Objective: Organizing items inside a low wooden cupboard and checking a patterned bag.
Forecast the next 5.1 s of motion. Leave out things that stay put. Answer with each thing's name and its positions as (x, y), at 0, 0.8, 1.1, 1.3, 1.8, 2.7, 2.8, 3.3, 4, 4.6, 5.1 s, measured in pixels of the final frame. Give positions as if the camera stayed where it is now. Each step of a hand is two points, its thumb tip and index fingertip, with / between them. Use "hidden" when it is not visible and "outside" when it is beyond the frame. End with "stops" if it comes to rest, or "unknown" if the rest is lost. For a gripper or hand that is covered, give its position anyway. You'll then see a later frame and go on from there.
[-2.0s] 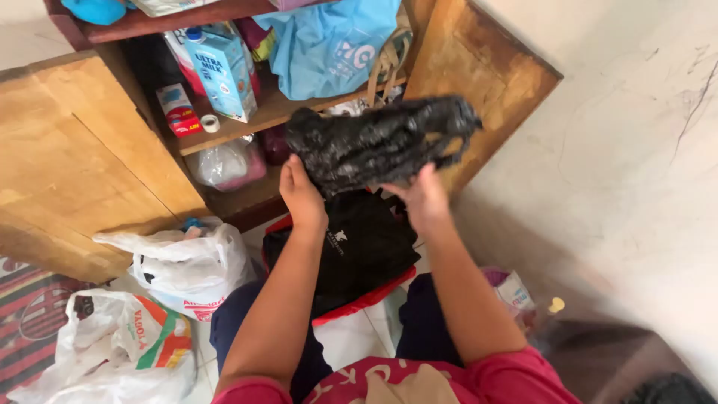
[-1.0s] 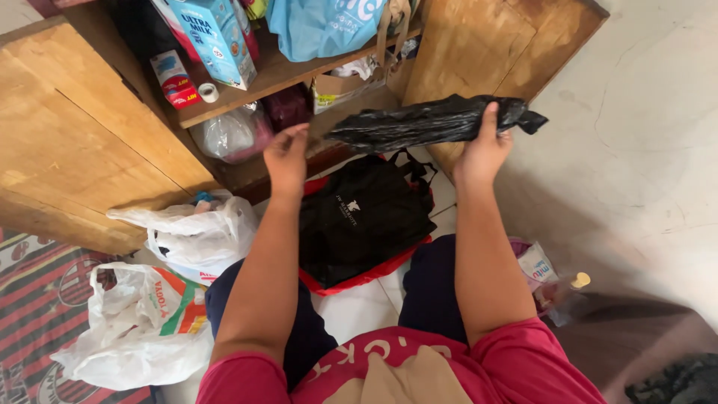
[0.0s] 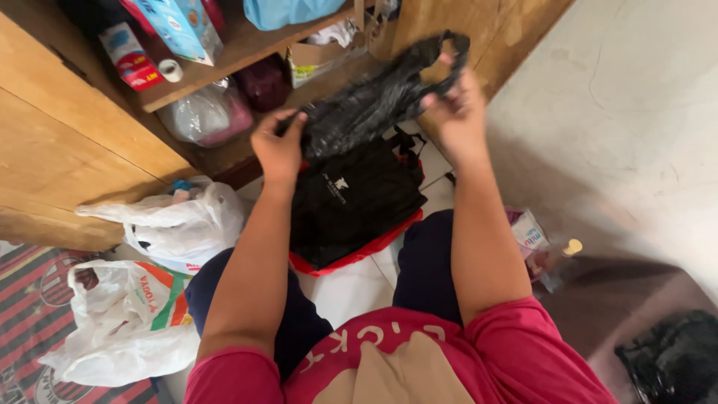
black plastic bag with handles: (370, 103) (382, 105) (396, 128) (383, 119) (370, 119) (404, 111) (403, 123) (393, 138) (371, 120) (358, 131) (370, 128)
left hand: (304, 117)/(299, 112) (326, 133)/(293, 89) (318, 137)/(285, 84) (322, 135)/(297, 94) (287, 117)/(300, 121) (346, 164)/(320, 106) (340, 149)/(325, 112) (319, 137)/(319, 118) (276, 146)/(283, 105) (265, 123)/(283, 126) (300, 140)/(307, 132)
right hand: (425, 101)/(445, 60) (462, 99)/(456, 95) (481, 88)/(480, 82) (460, 105)/(437, 102) (482, 89)/(443, 64) (416, 119)/(415, 113) (412, 124)/(411, 116) (415, 121)/(413, 123) (406, 161)/(426, 92) (417, 162)/(407, 123) (435, 126)/(429, 113)

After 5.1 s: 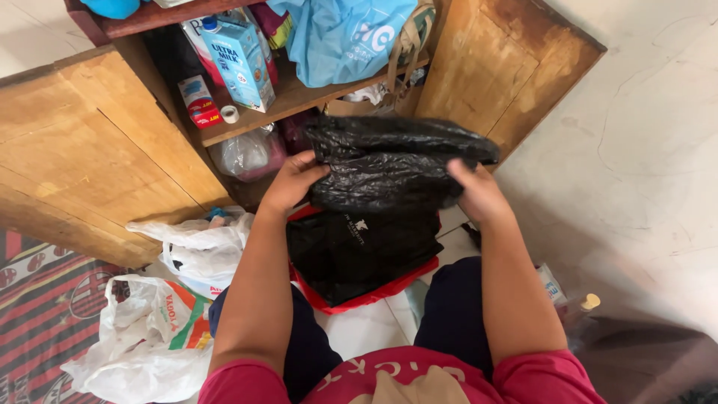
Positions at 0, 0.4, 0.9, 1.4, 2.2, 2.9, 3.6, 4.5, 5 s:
black plastic bag with handles: (393, 160) (392, 160) (406, 164) (413, 172) (707, 310) outside outside outside outside
left hand: (328, 166)/(334, 160) (317, 157)/(316, 155) (321, 164)/(318, 152) (306, 148)/(294, 148) (624, 197)/(675, 201) (668, 352)/(697, 334) (644, 371)/(662, 355) outside (616, 298)/(632, 289)
right hand: (453, 163)/(448, 151) (499, 142)/(457, 131) (486, 144)/(483, 136) (568, 144)/(539, 154) (707, 381)/(626, 298) outside outside outside outside

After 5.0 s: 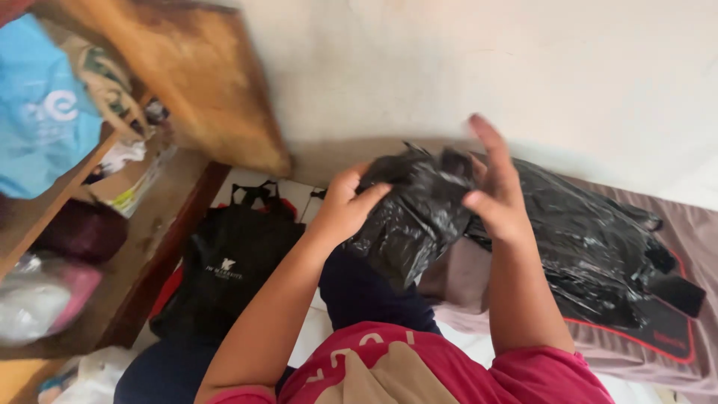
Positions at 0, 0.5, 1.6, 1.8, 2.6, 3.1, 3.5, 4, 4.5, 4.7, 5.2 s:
smaller black plastic bag: (411, 211) (396, 195) (550, 208) (566, 225) (551, 225) (536, 227) (532, 225) (541, 215) (541, 215) (541, 215) hidden
left hand: (385, 181)/(389, 166) (354, 196)/(341, 190) (431, 172)/(425, 135) (495, 215)/(491, 169) (498, 253)/(496, 234) (494, 247)/(499, 202) (493, 248)/(499, 200) (485, 213)/(491, 190) (265, 179)/(258, 162) (179, 220)/(178, 211) (162, 255)/(161, 252)
right hand: (462, 193)/(484, 127) (452, 154)/(447, 143) (576, 245)/(653, 181) (588, 243)/(645, 213) (498, 239)/(543, 207) (538, 239)/(584, 217) (498, 223)/(523, 189) (489, 226)/(526, 194) (336, 206)/(329, 171) (258, 214)/(241, 190) (207, 237)/(187, 217)

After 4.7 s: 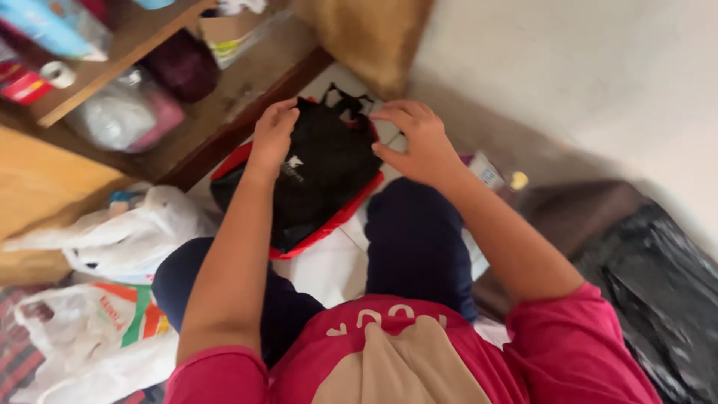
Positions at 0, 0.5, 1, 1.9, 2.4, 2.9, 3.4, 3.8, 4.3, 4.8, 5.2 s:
cream and navy patterned tote bag: hidden hidden hidden (314, 37) (351, 37) (374, 104) (376, 111) (339, 95) (272, 125) (271, 148) (282, 160)
cardboard box with yellow label: (236, 31) (236, 31) (261, 50) (237, 80) (242, 76) (236, 59) (223, 73) stops
small crumpled white plastic bag: outside outside (266, 15) (277, 39) (281, 39) (272, 43) stops
left hand: (295, 108)/(296, 98) (257, 130)/(256, 126) (228, 130)/(217, 121) (208, 125)/(203, 116) (238, 104)/(221, 95) (231, 102)/(218, 91) (256, 110)/(248, 105) (315, 114)/(283, 98) (192, 117)/(207, 117) (206, 140)/(217, 131) (233, 136)/(236, 139)
right hand: (379, 145)/(377, 113) (303, 135)/(293, 106) (271, 82)/(262, 38) (265, 83)/(258, 75) (272, 85)/(269, 64) (366, 106)/(374, 77) (388, 113)/(389, 111) (362, 87)/(354, 71) (298, 102)/(293, 89) (328, 99)/(299, 110) (309, 153)/(296, 138)

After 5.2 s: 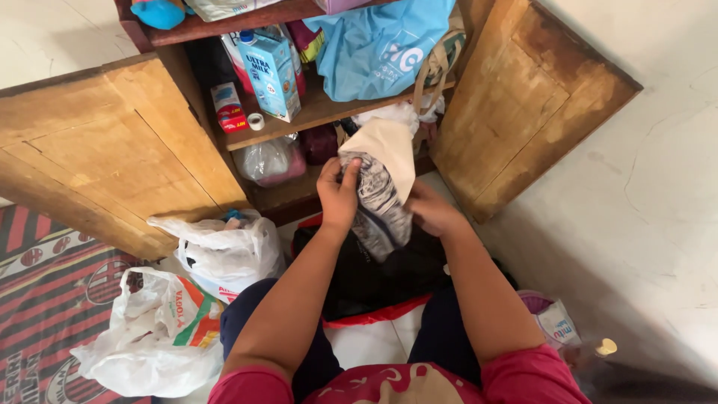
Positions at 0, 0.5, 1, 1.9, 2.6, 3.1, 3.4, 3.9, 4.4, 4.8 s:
cream and navy patterned tote bag: (379, 191) (383, 171) (395, 160) (383, 168) (359, 140) (388, 179) (397, 178) (384, 182) (408, 185) (436, 189)
left hand: (358, 161)/(357, 164) (400, 181)/(364, 151) (369, 159)/(351, 133) (368, 169)/(373, 141) (302, 137)/(305, 126) (343, 148)/(341, 138) (345, 152)/(349, 148) (334, 149)/(340, 144) (353, 154)/(354, 152) (388, 215)/(384, 143)
right hand: (400, 193)/(391, 180) (397, 179)/(406, 153) (410, 169)/(426, 141) (408, 184)/(412, 166) (436, 173)/(430, 173) (429, 162)/(434, 162) (444, 150)/(446, 151) (417, 171)/(432, 154) (467, 150)/(457, 154) (504, 149)/(484, 148)

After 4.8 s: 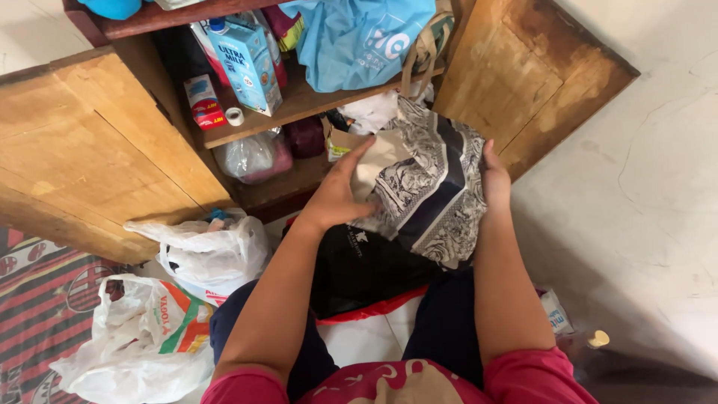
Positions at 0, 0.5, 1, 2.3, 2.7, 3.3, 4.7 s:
cream and navy patterned tote bag: (426, 185) (433, 177) (407, 151) (371, 130) (360, 116) (371, 128) (389, 180)
left hand: (378, 213)/(373, 139) (378, 226)/(374, 140) (347, 161)/(352, 152) (294, 139)/(314, 139) (287, 131)/(307, 122) (282, 134)/(303, 126) (339, 163)/(335, 139)
right hand: (494, 143)/(473, 142) (509, 140)/(481, 132) (513, 173)/(482, 159) (461, 179)/(435, 146) (413, 168)/(440, 140) (420, 185)/(422, 171) (484, 146)/(454, 127)

